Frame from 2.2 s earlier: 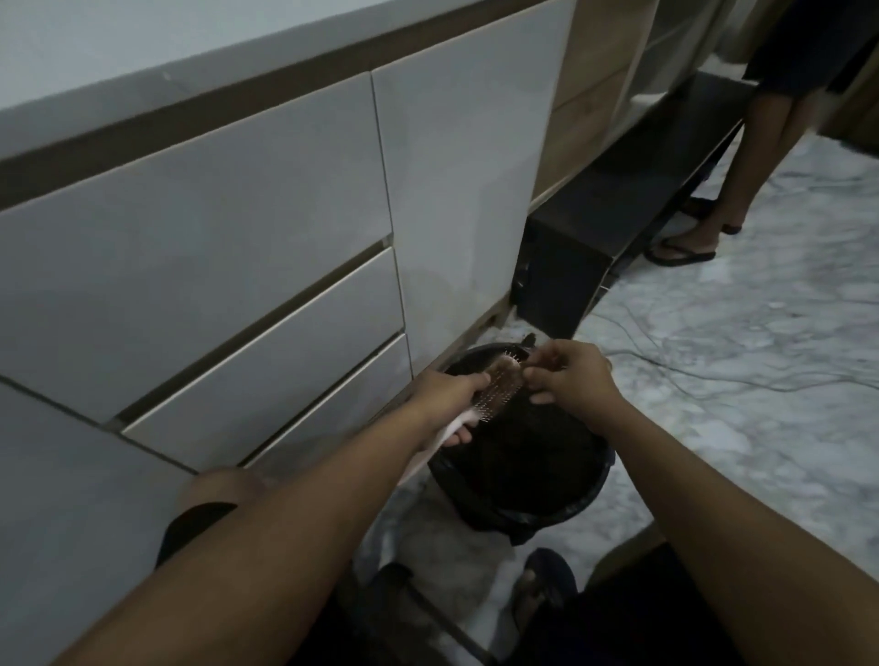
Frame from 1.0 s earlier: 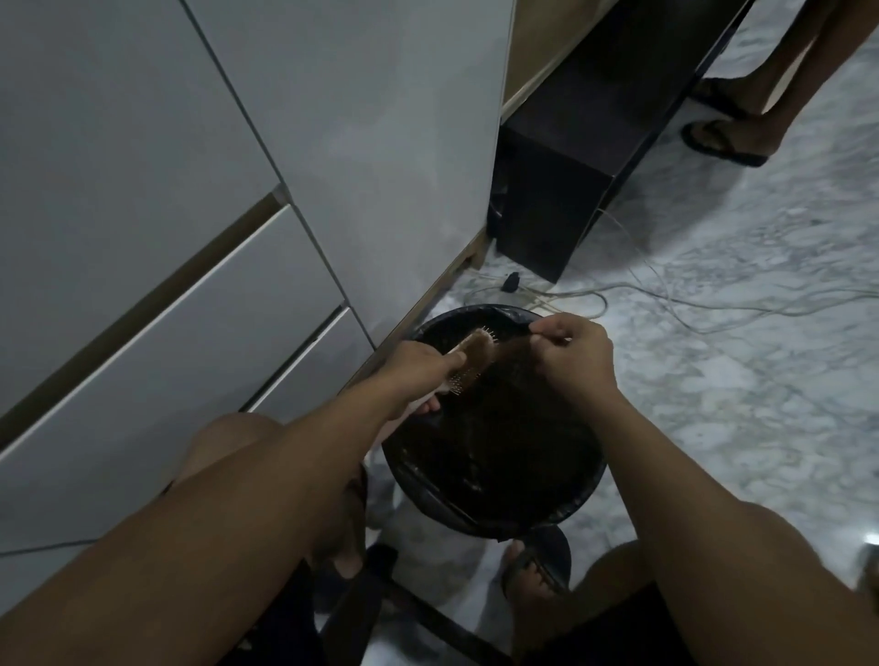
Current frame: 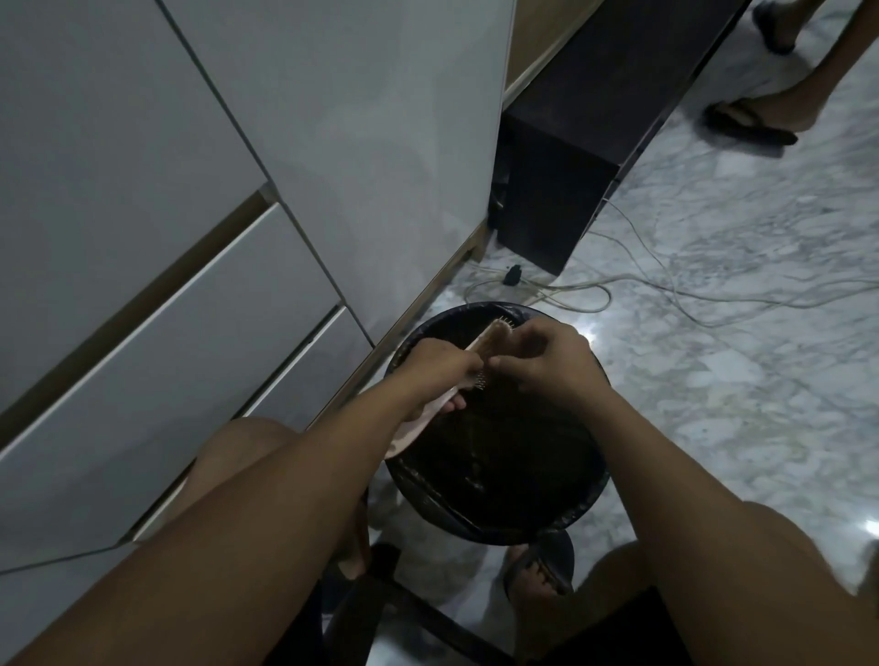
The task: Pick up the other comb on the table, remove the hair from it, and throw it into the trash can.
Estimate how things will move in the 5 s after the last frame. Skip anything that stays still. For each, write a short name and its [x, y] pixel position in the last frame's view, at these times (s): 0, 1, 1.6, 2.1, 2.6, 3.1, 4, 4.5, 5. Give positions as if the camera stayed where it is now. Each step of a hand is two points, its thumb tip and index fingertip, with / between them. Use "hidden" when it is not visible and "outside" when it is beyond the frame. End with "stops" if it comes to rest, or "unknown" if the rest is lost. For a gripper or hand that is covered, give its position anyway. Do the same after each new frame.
pink hairbrush: [460, 379] [452, 371] [437, 359] [432, 355] [442, 355] [437, 356] [434, 358] [435, 351] [436, 347]
left hand: [478, 364]/[473, 373] [489, 334]/[472, 372] [466, 338]/[449, 372] [460, 330]/[436, 362] [477, 336]/[448, 365] [470, 333]/[446, 368] [481, 343]/[444, 366] [485, 323]/[454, 360] [477, 326]/[453, 356]
right hand: [495, 361]/[508, 345] [504, 354]/[490, 341] [556, 331]/[554, 324] [524, 341]/[536, 335] [493, 353]/[513, 340] [528, 336]/[520, 321] [539, 334]/[525, 319] [486, 354]/[498, 361] [489, 349]/[488, 343]

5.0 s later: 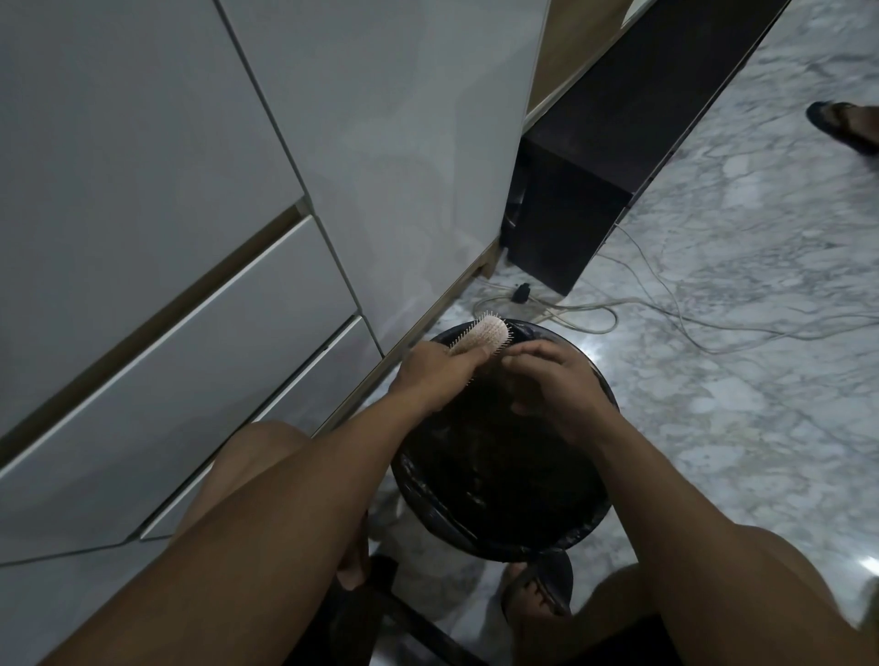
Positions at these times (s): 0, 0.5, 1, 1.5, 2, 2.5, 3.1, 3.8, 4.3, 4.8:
pink hairbrush: [450, 361] [456, 368] [461, 384] [467, 384] [470, 381] [469, 381] [462, 375] [461, 372] [477, 378] [479, 371]
clump of brown hair: [501, 371] [529, 369] [506, 366] [526, 359] [519, 358] [509, 360] [525, 354] [524, 352] [513, 357] [544, 346]
left hand: [493, 343]/[466, 371] [493, 358]/[461, 378] [479, 367]/[478, 387] [482, 360]/[475, 376] [476, 360]/[481, 380] [494, 338]/[491, 372] [484, 344]/[480, 369] [487, 340]/[478, 366] [487, 357]/[489, 367] [485, 349]/[484, 358]
right hand: [504, 365]/[503, 360] [553, 361]/[555, 354] [515, 384]/[507, 350] [565, 355]/[551, 339] [555, 349]/[536, 336] [507, 383]/[500, 335] [549, 353]/[539, 332] [552, 343]/[542, 335] [501, 358]/[501, 343] [560, 328]/[559, 334]

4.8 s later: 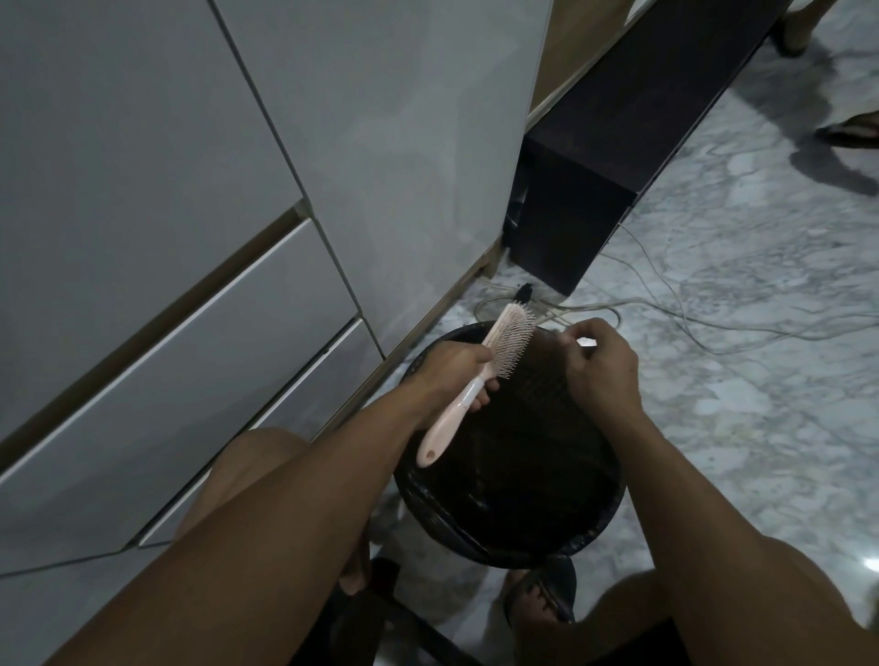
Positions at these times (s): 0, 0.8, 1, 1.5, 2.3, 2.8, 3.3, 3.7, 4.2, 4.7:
pink hairbrush: [482, 375] [461, 361] [469, 366] [472, 368] [493, 384] [463, 371] [312, 238] hidden hidden hidden
clump of brown hair: [548, 350] [556, 360] [549, 365] [539, 377] hidden hidden hidden hidden hidden hidden
left hand: [488, 353]/[487, 362] [471, 340]/[464, 342] [476, 359]/[471, 350] [472, 376]/[477, 357] [492, 388]/[508, 375] [462, 408]/[469, 376] [310, 299]/[293, 234] unknown
right hand: [565, 332]/[564, 338] [577, 364]/[569, 355] [562, 365]/[556, 359] [559, 382]/[547, 350] [522, 344]/[541, 303] [574, 306]/[575, 291] [493, 124]/[499, 85] unknown

